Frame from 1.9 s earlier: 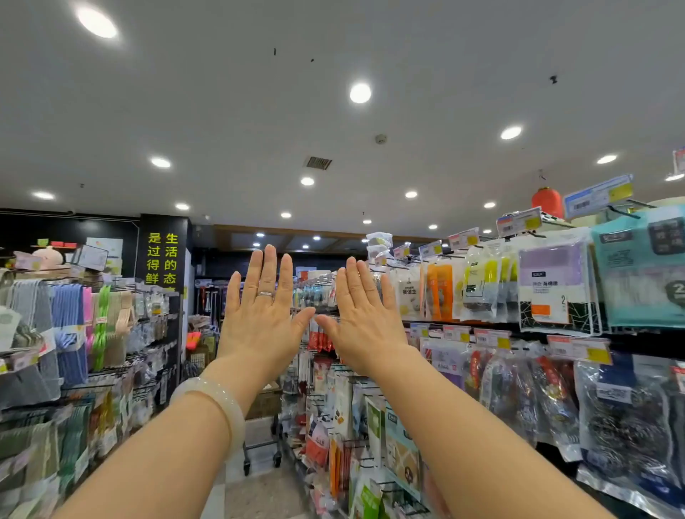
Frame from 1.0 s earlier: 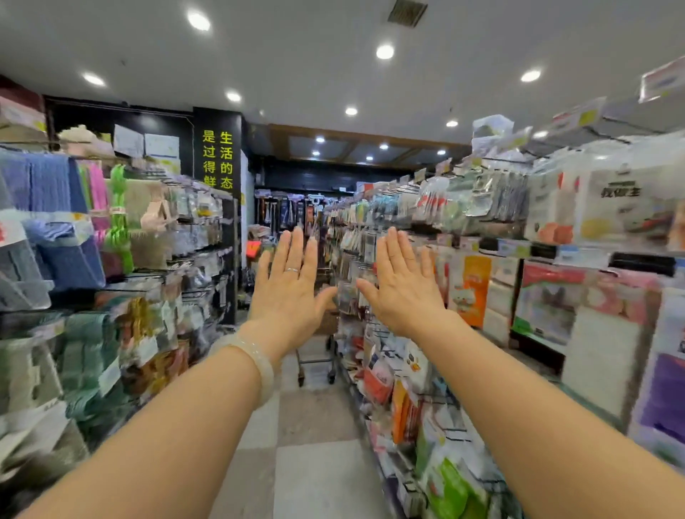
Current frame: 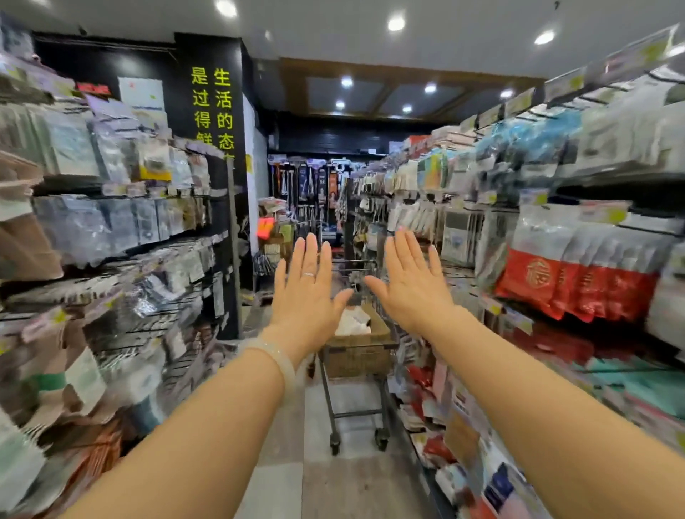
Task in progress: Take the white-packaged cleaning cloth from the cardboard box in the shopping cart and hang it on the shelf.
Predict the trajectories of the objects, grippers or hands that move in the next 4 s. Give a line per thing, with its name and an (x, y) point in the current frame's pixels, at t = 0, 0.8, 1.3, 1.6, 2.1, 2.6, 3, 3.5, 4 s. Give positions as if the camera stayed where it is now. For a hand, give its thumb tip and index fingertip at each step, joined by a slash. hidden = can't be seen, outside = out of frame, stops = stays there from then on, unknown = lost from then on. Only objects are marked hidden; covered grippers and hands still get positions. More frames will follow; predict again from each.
white cleaning cloth pack with green label: hidden (346, 326) (346, 326) (346, 326) (343, 326) (356, 325) (360, 328) (358, 327) (356, 311)
white cleaning cloth pack with green label: hidden hidden hidden hidden hidden (366, 309) (363, 310) (362, 308) (363, 293)
left hand: (350, 282)/(322, 234) (339, 234)/(331, 218) (337, 265)/(331, 257) (338, 297)/(334, 292) (338, 314)/(337, 314) (346, 318)/(341, 318) (358, 319)/(346, 323) (355, 317)/(351, 325) (354, 301)/(354, 307)
right hand: (365, 272)/(387, 231) (344, 232)/(353, 219) (340, 261)/(347, 254) (339, 293)/(346, 289) (339, 318)/(349, 320) (359, 317)/(366, 319) (363, 319)/(370, 322) (363, 319)/(366, 316) (357, 303)/(364, 307)

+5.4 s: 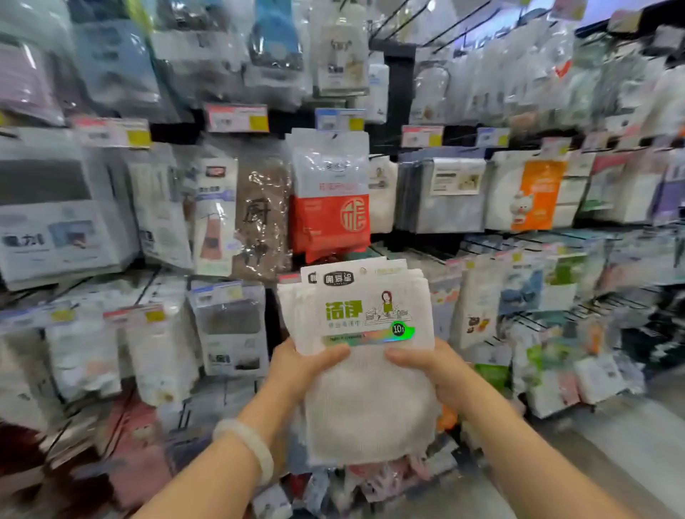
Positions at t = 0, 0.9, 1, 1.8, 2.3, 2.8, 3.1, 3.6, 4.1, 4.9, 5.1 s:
white cleaning cloth pack with green label: (366, 366) (438, 244) (430, 236) (422, 231) (424, 230) (424, 223) (425, 219) (424, 208) stops
white cleaning cloth pack with green label: (291, 305) (395, 200) (387, 193) (402, 172) (384, 195) (387, 192) (393, 228) (402, 248) (400, 249) (392, 251) (392, 251)
left hand: (347, 353)/(337, 335) (430, 228)/(422, 216) (421, 222)/(411, 211) (413, 223)/(401, 212) (416, 219)/(402, 208) (403, 194)/(398, 200) (388, 196)/(386, 202) (400, 202)/(395, 206) (400, 200)/(393, 203) (400, 200)/(372, 179) (401, 198)/(372, 179)
right hand: (382, 361)/(376, 339) (455, 227)/(447, 225) (456, 215)/(438, 218) (442, 195)/(424, 201) (434, 199)/(432, 188) (436, 194)/(437, 184) (438, 183)/(441, 173) (434, 173)/(432, 164) (435, 167)/(433, 159) stops

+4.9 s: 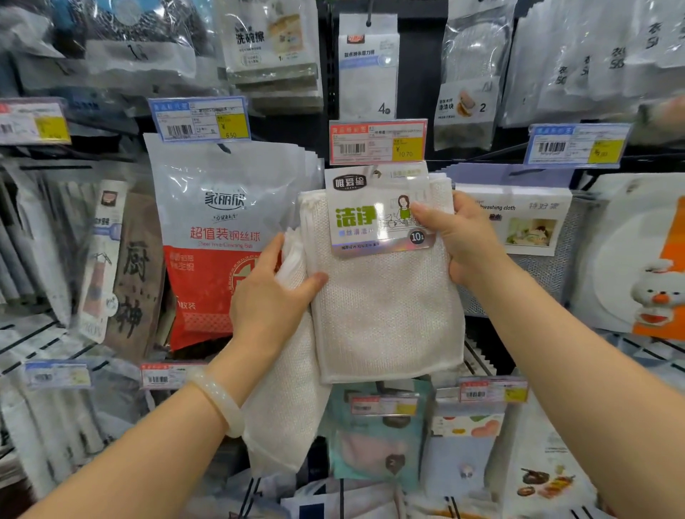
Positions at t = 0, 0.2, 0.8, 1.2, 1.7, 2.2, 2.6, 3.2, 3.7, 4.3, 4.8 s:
white cleaning cloth pack with green label: (382, 276) (382, 276) (390, 269) (392, 288) (385, 272) (381, 264) (368, 258) (376, 201) hidden hidden hidden
white cleaning cloth pack with green label: (284, 369) (285, 369) (292, 357) (294, 377) (291, 354) (289, 367) (283, 344) (353, 329) (376, 275) (378, 273) (373, 268)
left hand: (323, 269)/(280, 226) (326, 266)/(282, 224) (328, 263)/(289, 224) (333, 275)/(303, 241) (323, 254)/(290, 222) (314, 277)/(291, 245) (286, 275)/(267, 244) (317, 248)/(310, 233) (359, 234)/(307, 175) (355, 224)/(304, 175) (364, 260)/(320, 195)
right hand: (411, 206)/(414, 193) (414, 207)/(419, 194) (425, 198)/(434, 184) (416, 219)/(421, 209) (415, 203)/(418, 195) (404, 205)/(408, 198) (350, 249)/(357, 206) (383, 229)/(367, 240) (401, 195)/(415, 181) (397, 177)/(406, 167) (382, 258)/(422, 193)

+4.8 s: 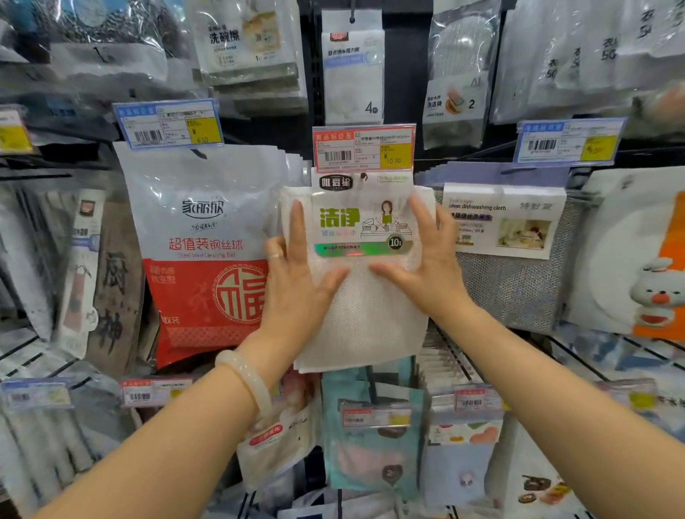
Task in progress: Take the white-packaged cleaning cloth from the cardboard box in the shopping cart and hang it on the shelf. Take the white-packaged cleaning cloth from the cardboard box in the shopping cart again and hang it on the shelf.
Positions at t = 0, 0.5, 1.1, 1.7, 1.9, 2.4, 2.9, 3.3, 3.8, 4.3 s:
white cleaning cloth pack with green label: (362, 273) (363, 253) (367, 249) stops
left hand: (349, 266)/(300, 200) (348, 281)/(321, 215) (354, 341)/(343, 276) (333, 358)/(312, 286) (219, 416)/(184, 337) outside outside outside outside outside
right hand: (369, 264)/(409, 194) (374, 262)/(396, 193) (356, 296)/(357, 239) (335, 341)/(333, 276) (262, 429)/(243, 351) outside outside outside outside outside

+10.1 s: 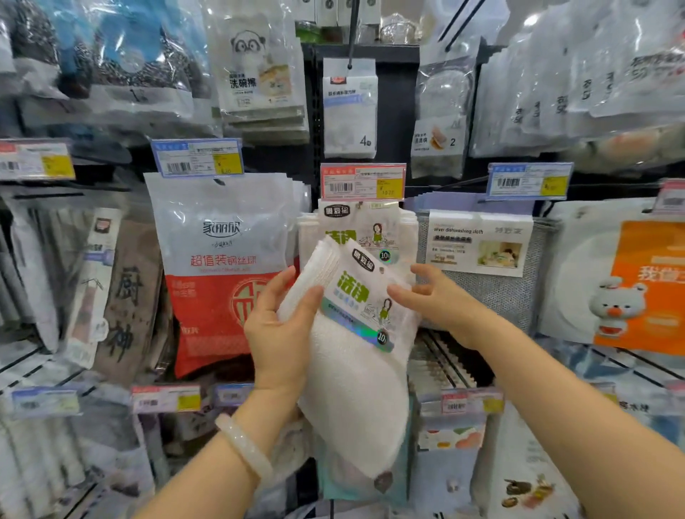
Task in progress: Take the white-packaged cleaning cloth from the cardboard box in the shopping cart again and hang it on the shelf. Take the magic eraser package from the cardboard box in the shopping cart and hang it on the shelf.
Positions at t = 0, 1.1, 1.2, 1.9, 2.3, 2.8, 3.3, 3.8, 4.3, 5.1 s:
white cleaning cloth pack with green label: (359, 348) (365, 285) (362, 288) (361, 280) (362, 278) (363, 274) (327, 320) hidden hidden hidden
left hand: (314, 287)/(292, 265) (341, 262)/(312, 222) (339, 265)/(310, 227) (356, 335)/(337, 267) (363, 355)/(345, 291) (366, 318)/(356, 249) (225, 418)/(207, 352) outside outside outside
right hand: (381, 288)/(406, 265) (400, 226)/(411, 210) (398, 228)/(407, 216) (376, 309)/(427, 246) (395, 329)/(434, 311) (368, 335)/(367, 254) (256, 385)/(244, 341) outside outside outside

